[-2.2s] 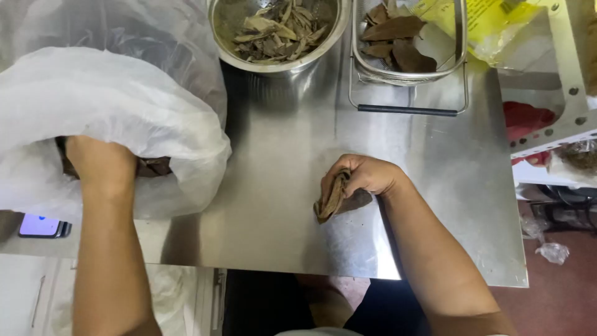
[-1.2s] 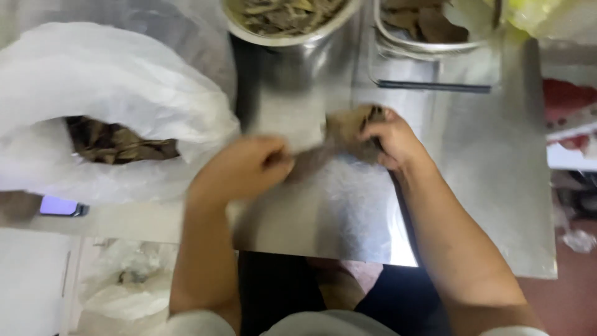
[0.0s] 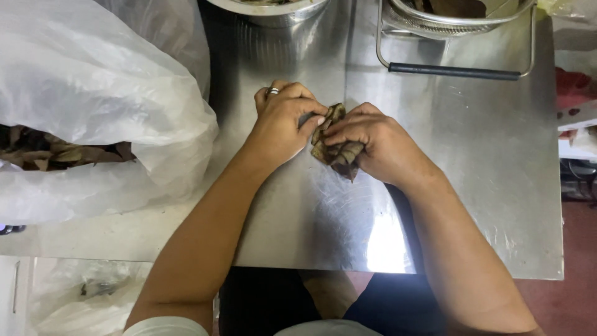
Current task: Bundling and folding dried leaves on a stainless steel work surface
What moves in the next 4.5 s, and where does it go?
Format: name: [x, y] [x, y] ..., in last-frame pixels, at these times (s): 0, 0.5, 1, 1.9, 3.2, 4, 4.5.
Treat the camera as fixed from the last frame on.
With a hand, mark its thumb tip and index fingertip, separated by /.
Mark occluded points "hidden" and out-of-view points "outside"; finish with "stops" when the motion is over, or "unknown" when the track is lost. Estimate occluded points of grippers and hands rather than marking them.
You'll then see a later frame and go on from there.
brown wiping cloth: [336, 142] [347, 132] [342, 144] [348, 142] [351, 148] [325, 165] [358, 164]
long pointed dried brown leaf: [341, 162] [351, 158] [348, 166] [348, 164] [339, 161] [325, 175] [318, 153]
left hand: [321, 120]/[325, 115] [322, 131]/[331, 120] [318, 135]/[322, 127] [306, 125]/[316, 131] [311, 128]/[316, 121] [305, 128]/[305, 117] [308, 127]/[299, 118]
right hand: [348, 148]/[325, 144] [355, 141]/[337, 128] [348, 159]/[332, 131] [363, 149]/[335, 123] [348, 158]/[336, 141] [334, 170]/[322, 156] [336, 174]/[328, 159]

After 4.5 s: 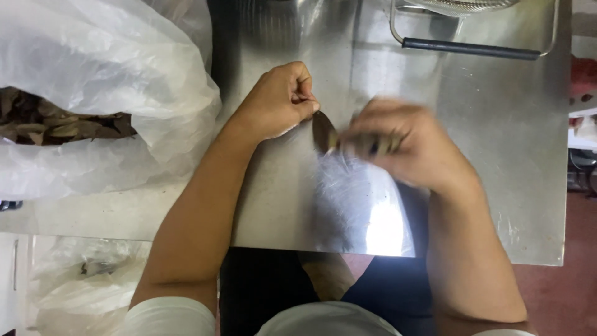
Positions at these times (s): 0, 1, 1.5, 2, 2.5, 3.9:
brown wiping cloth: [368, 144] [333, 150] [373, 141] [346, 167] [333, 130] [330, 126]
long pointed dried brown leaf: [324, 133] [329, 146] [330, 147] [323, 146] [330, 155] [324, 151]
right hand: [345, 153]/[336, 138] [337, 148]/[314, 139] [353, 144]/[339, 142] [342, 172]/[327, 173] [338, 129]/[318, 115] [340, 127]/[314, 115]

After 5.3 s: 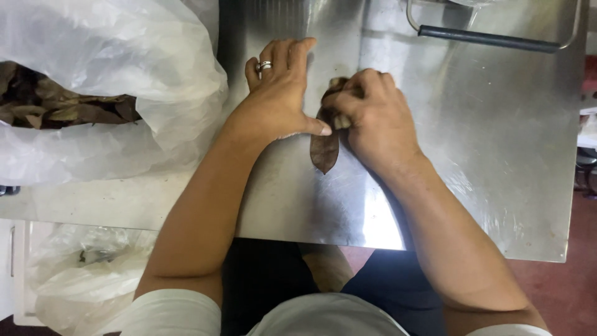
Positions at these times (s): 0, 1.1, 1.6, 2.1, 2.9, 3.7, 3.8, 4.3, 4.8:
brown wiping cloth: [340, 107] [342, 117] [347, 157] [334, 147] [331, 152] [328, 153] [333, 169] [394, 95] [394, 87]
long pointed dried brown leaf: [324, 146] [329, 140] [324, 131] [322, 125] [319, 127] [318, 125] [321, 130] [328, 128] [350, 115]
left hand: [327, 138]/[311, 44] [315, 102]/[320, 33] [325, 101]/[304, 33] [324, 100]/[305, 35] [324, 103]/[305, 39] [323, 102]/[306, 39] [325, 101]/[307, 39] [327, 94]/[321, 82] [336, 78]/[328, 84]
right hand: [335, 115]/[327, 99] [347, 133]/[326, 114] [359, 157]/[324, 162] [340, 154]/[317, 147] [339, 152]/[309, 140] [329, 157]/[306, 153] [329, 178]/[310, 172] [388, 113]/[380, 89] [388, 101]/[377, 77]

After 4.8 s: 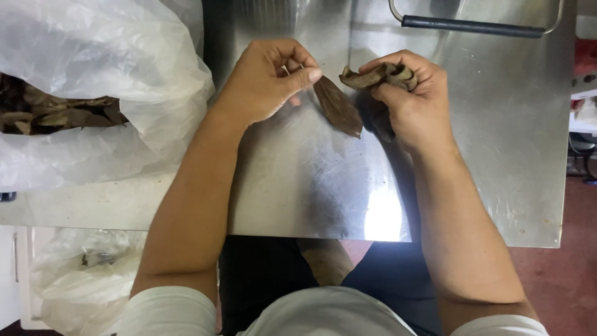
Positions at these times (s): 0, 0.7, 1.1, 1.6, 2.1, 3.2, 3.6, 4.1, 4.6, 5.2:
brown wiping cloth: [381, 77] [338, 117] [365, 126] [366, 116] [334, 152] [334, 148] [337, 148] [348, 108] [364, 65] [351, 94]
long pointed dried brown leaf: [338, 107] [325, 99] [335, 107] [312, 81] outside hidden hidden hidden hidden hidden
small dried brown leaf: hidden hidden hidden hidden hidden hidden outside [285, 142] [313, 65] [333, 89]
left hand: [323, 72]/[315, 77] [306, 88]/[307, 81] [304, 91]/[304, 81] [281, 61]/[283, 49] outside [88, 8]/[97, 14] outside/[11, 48] [305, 121]/[315, 128] [326, 64]/[303, 32] [337, 89]/[340, 69]
right hand: [375, 92]/[363, 69] [339, 124]/[319, 107] [372, 139]/[365, 132] [355, 104]/[342, 93] [329, 131]/[312, 131] [325, 131]/[312, 127] [327, 129]/[314, 129] [338, 76]/[321, 81] [409, 37]/[358, 29] [342, 70]/[346, 58]

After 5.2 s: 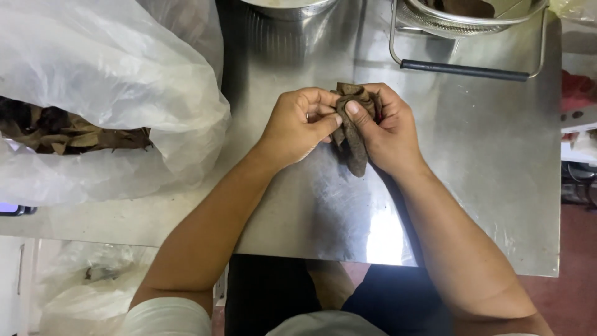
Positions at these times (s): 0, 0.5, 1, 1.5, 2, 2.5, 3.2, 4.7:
brown wiping cloth: [354, 126] [345, 115] [344, 127] [352, 117] [356, 137] [347, 130] [358, 133] [366, 119]
small dried brown leaf: [337, 119] [325, 99] [329, 92] [334, 116] [341, 106] [333, 99] [338, 98] [354, 129]
left hand: [341, 120]/[344, 102] [328, 98]/[325, 78] [334, 99]/[325, 80] [344, 109]/[340, 101] [342, 105]/[334, 105] [330, 88]/[321, 87] [330, 88]/[321, 89] [346, 126]/[340, 124]
right hand: [345, 104]/[349, 93] [363, 91]/[357, 83] [339, 119]/[336, 103] [342, 127]/[343, 83] [337, 124]/[339, 115] [336, 138]/[341, 103] [339, 123]/[348, 113] [354, 102]/[360, 102]

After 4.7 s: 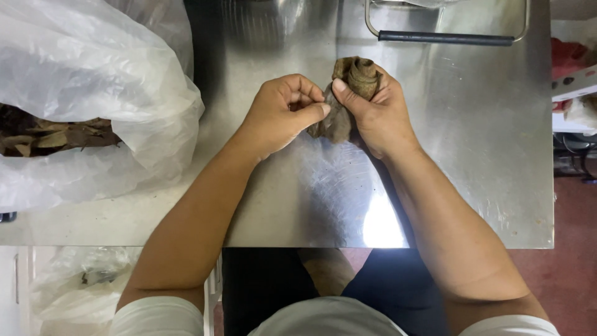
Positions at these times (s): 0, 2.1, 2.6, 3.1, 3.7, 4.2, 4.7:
brown wiping cloth: [347, 99] [341, 114] [340, 117] [345, 116] stops
left hand: [328, 108]/[321, 106] [476, 89]/[473, 87] unknown
right hand: [333, 82]/[340, 81] [323, 92]/[322, 91] [324, 96]/[324, 94] [331, 90]/[333, 93] [332, 90]/[336, 91] [330, 88]/[333, 93] [328, 92]/[327, 88]

